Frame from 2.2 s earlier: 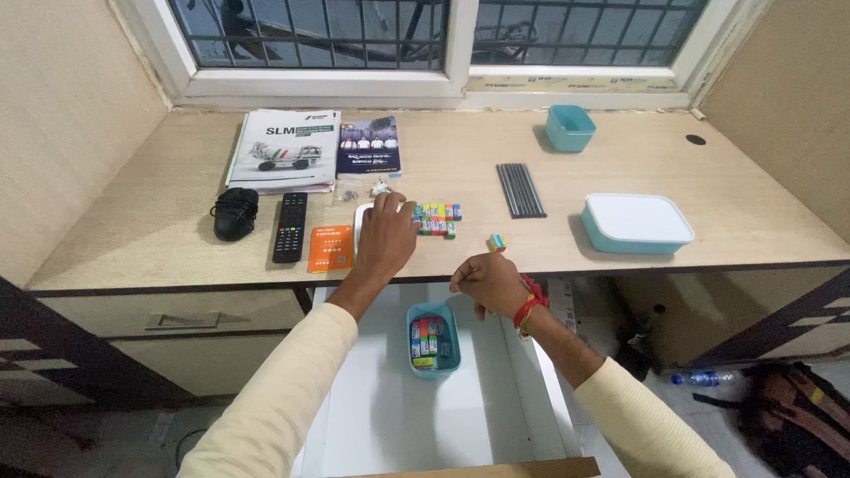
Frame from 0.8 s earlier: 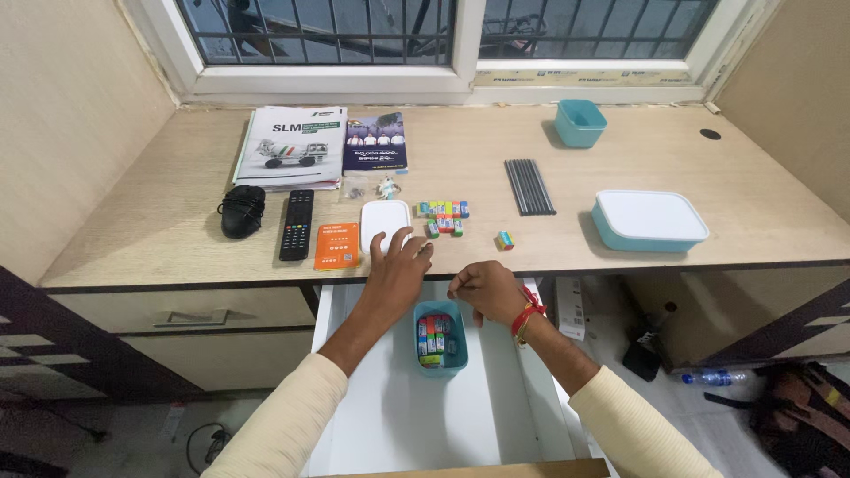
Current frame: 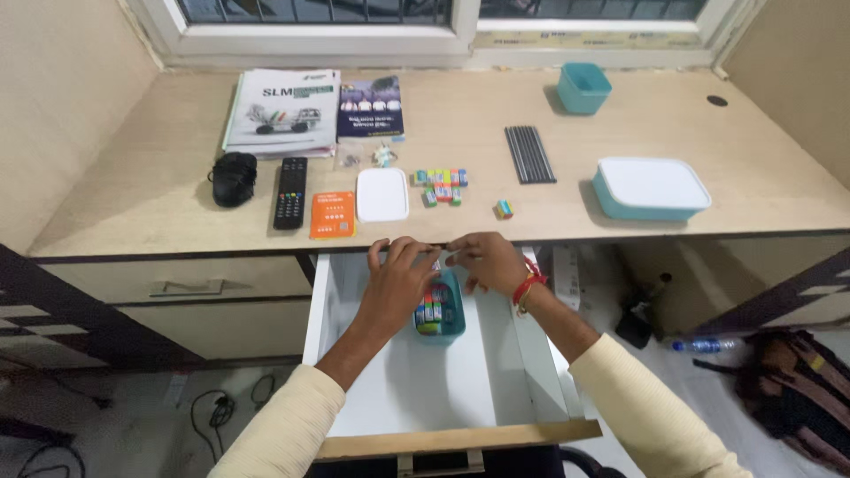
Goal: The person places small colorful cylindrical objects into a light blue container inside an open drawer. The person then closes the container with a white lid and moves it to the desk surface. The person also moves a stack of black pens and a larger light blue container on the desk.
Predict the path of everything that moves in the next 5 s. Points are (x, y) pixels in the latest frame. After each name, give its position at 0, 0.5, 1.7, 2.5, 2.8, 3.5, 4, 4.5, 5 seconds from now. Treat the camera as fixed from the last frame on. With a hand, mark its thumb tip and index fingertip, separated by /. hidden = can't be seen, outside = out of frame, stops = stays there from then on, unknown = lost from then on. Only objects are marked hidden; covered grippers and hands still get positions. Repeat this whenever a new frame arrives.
small colorful wrapped eraser: (442, 258) (433, 282) (428, 289) (430, 285) (434, 290) hidden hidden hidden hidden
left hand: (437, 278)/(437, 252) (428, 295)/(433, 257) (423, 300)/(428, 264) (429, 297)/(432, 253) (424, 300)/(436, 270) (415, 293)/(419, 280) stops
right hand: (460, 260)/(453, 254) (454, 304)/(451, 302) (454, 292)/(448, 288) (440, 283)/(435, 280) (442, 287)/(446, 287) (452, 303)/(449, 303) stops

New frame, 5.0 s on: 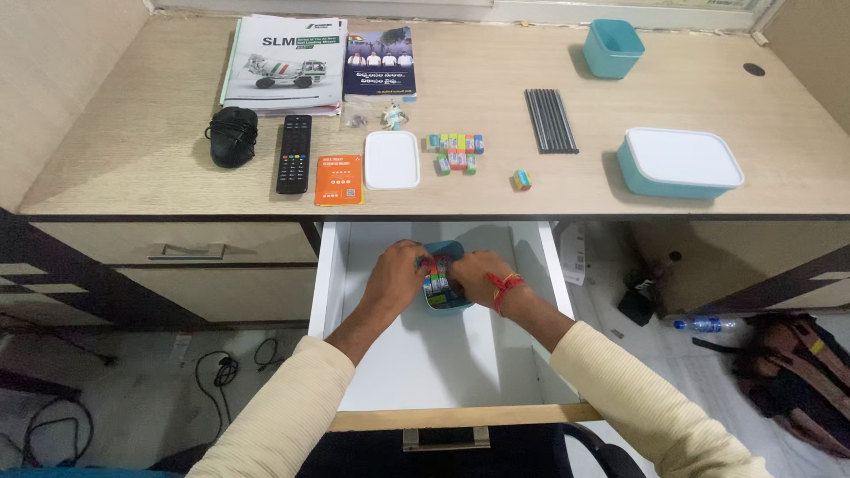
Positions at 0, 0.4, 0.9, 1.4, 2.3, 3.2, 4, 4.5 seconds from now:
small green wrapped eraser: (442, 166) (442, 166) (442, 166) (442, 166) hidden (449, 208) (456, 227) (451, 259)
left hand: (427, 270)/(426, 260) (427, 271)/(427, 264) (422, 270)/(423, 261) (435, 247)/(428, 243) (452, 180)/(441, 166) (452, 216)/(443, 205) (462, 262)/(453, 229) (443, 266)/(441, 254)
right hand: (466, 281)/(463, 284) (461, 287)/(457, 286) (464, 298)/(462, 304) (454, 257)/(452, 257) (472, 218)/(473, 207) (466, 212)/(464, 207) (464, 235)/(459, 231) (456, 265)/(454, 256)

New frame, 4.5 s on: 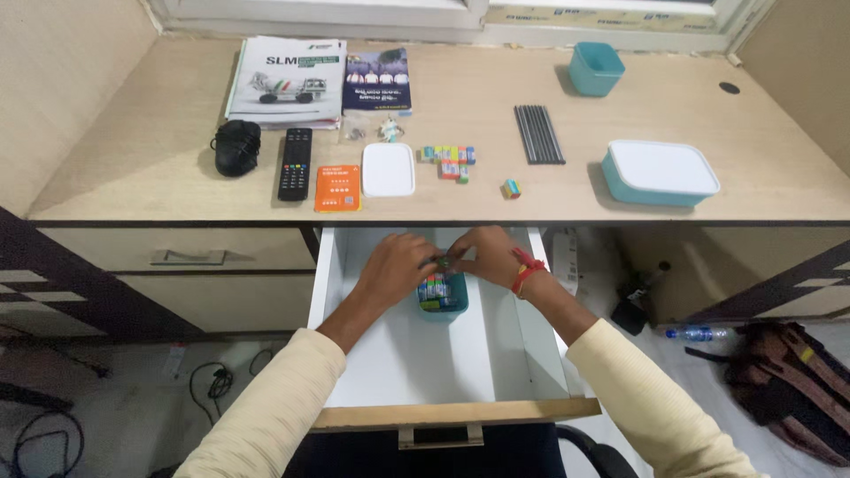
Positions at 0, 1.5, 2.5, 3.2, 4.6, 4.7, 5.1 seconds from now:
left hand: (438, 268)/(436, 257) (426, 274)/(426, 268) (415, 267)/(413, 262) (415, 263)/(414, 259) (454, 188)/(462, 160) (450, 195)/(463, 171) (443, 188)/(455, 173)
right hand: (450, 267)/(448, 258) (453, 292)/(451, 286) (430, 274)/(429, 269) (433, 272)/(430, 269) (440, 234)/(439, 225) (440, 232)/(442, 222) (451, 219)/(452, 212)

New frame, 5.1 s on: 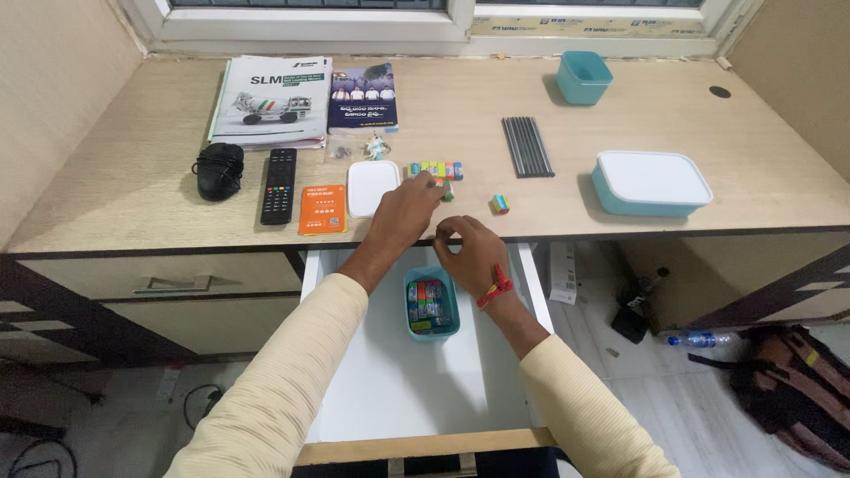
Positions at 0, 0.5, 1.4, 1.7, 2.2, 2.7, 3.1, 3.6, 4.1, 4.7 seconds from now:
small red wrapped eraser: hidden hidden hidden (450, 196) (421, 228) (418, 257) (436, 272) (436, 278) (442, 276) (435, 293)
left hand: (432, 205)/(443, 190) (438, 202)/(436, 192) (448, 202)/(448, 178) (444, 205)/(450, 197) (412, 226)/(419, 243) (416, 247)/(420, 254) (437, 272)/(434, 267) (432, 278)/(436, 276) (434, 272)/(437, 269) (407, 260)/(410, 271)
right hand: (439, 238)/(440, 230) (443, 236)/(442, 228) (446, 227)/(447, 218) (444, 226)/(457, 206) (420, 250)/(426, 217) (427, 274)/(419, 242) (437, 288)/(440, 271) (442, 297)/(439, 267) (444, 289)/(434, 259) (437, 303)/(427, 285)

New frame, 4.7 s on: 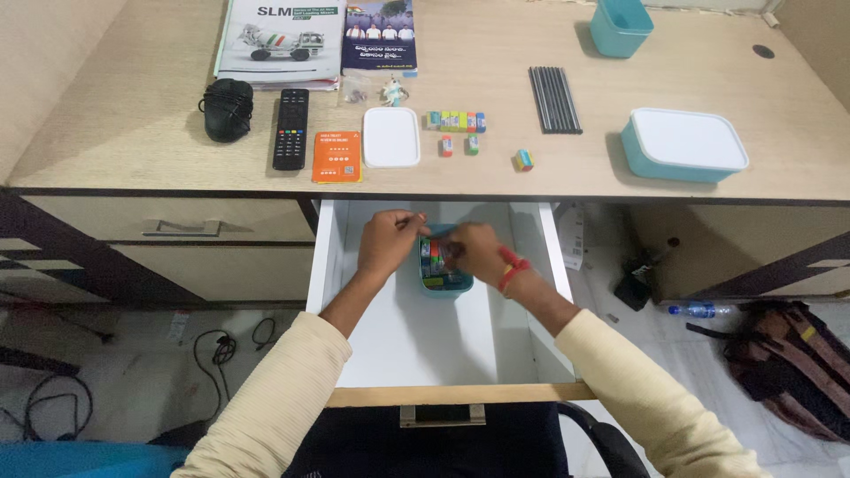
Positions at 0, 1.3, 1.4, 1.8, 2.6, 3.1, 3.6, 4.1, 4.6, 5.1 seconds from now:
small red wrapped eraser: (446, 146) (446, 146) (446, 146) (446, 146) (446, 146) (447, 165) (447, 184) (448, 204) (439, 225) (448, 243)
left hand: (423, 217)/(424, 228) (417, 248)/(419, 238) (418, 249)/(420, 237) (417, 252)/(419, 238) (451, 154)/(448, 135) (452, 160)/(446, 155) (437, 203)/(443, 183) (445, 208)/(442, 209) (431, 211)/(438, 220) (423, 232)/(420, 225)
right hand: (450, 262)/(440, 244) (439, 250)/(429, 241) (435, 250)/(428, 240) (440, 249)/(430, 238) (455, 234)/(452, 226) (457, 231)/(455, 226) (462, 224)/(458, 213) (454, 225)/(458, 194) (447, 242)/(439, 208) (459, 253)/(453, 235)

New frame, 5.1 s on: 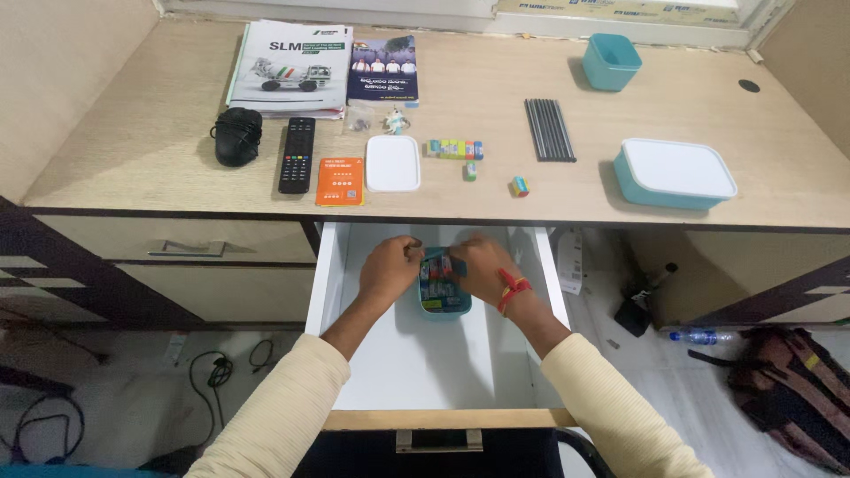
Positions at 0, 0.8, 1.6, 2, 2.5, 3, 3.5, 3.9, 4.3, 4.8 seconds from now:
left hand: (421, 252)/(419, 245) (419, 273)/(417, 253) (421, 273)/(415, 254) (419, 271)/(417, 254) (418, 273)/(416, 257) (419, 271)/(417, 256) (416, 275)/(416, 253) (419, 258)/(417, 243) (462, 197)/(457, 195) (475, 176)/(473, 158)
right hand: (456, 273)/(450, 256) (459, 274)/(453, 272) (454, 276)/(445, 274) (435, 280)/(445, 280) (449, 281)/(447, 278) (454, 278)/(449, 268) (456, 265)/(446, 263) (451, 264)/(442, 258) (442, 256)/(435, 254) (444, 252)/(438, 248)

